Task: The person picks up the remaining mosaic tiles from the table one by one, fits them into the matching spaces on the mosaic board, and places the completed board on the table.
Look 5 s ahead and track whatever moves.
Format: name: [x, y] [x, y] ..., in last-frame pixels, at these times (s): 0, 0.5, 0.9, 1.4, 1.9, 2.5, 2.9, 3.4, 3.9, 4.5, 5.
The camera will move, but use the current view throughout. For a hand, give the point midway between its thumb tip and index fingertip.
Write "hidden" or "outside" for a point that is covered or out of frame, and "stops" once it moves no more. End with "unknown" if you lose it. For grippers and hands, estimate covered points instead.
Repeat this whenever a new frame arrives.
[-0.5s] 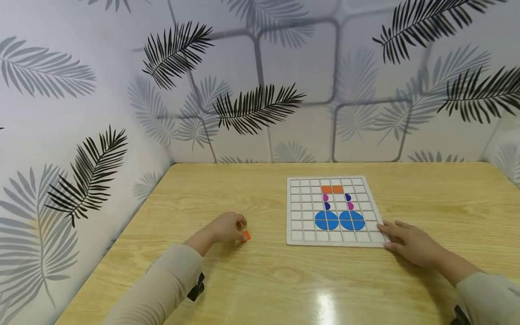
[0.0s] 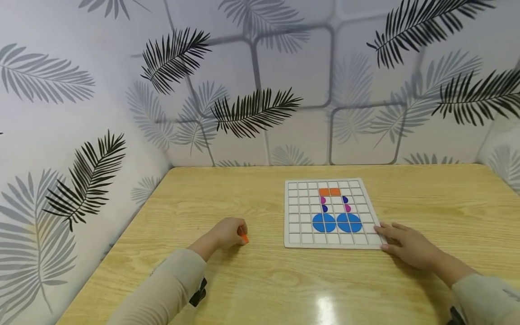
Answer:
orange square mosaic tile: [245, 238] [245, 239] [250, 232] [273, 216] [302, 203] [329, 191] [345, 188] [349, 190] [349, 190] [349, 192] [350, 194]
left hand: [249, 233] [249, 234] [253, 225] [274, 209] [301, 198] [325, 187] [338, 184] [341, 185] [341, 186] [338, 194] [338, 194]

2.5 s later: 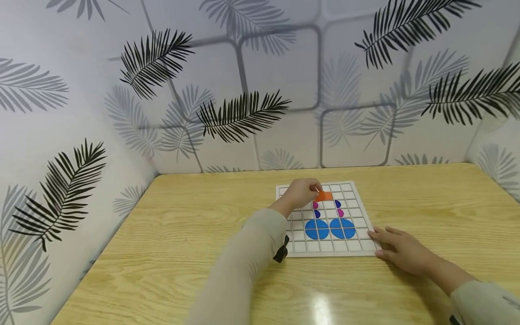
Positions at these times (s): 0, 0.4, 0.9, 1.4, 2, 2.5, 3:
orange square mosaic tile: [321, 196] [337, 192] [341, 194] [341, 194] [341, 195] [342, 196] hidden
left hand: [317, 192] [330, 187] [333, 188] [333, 189] [330, 197] [330, 195] unknown

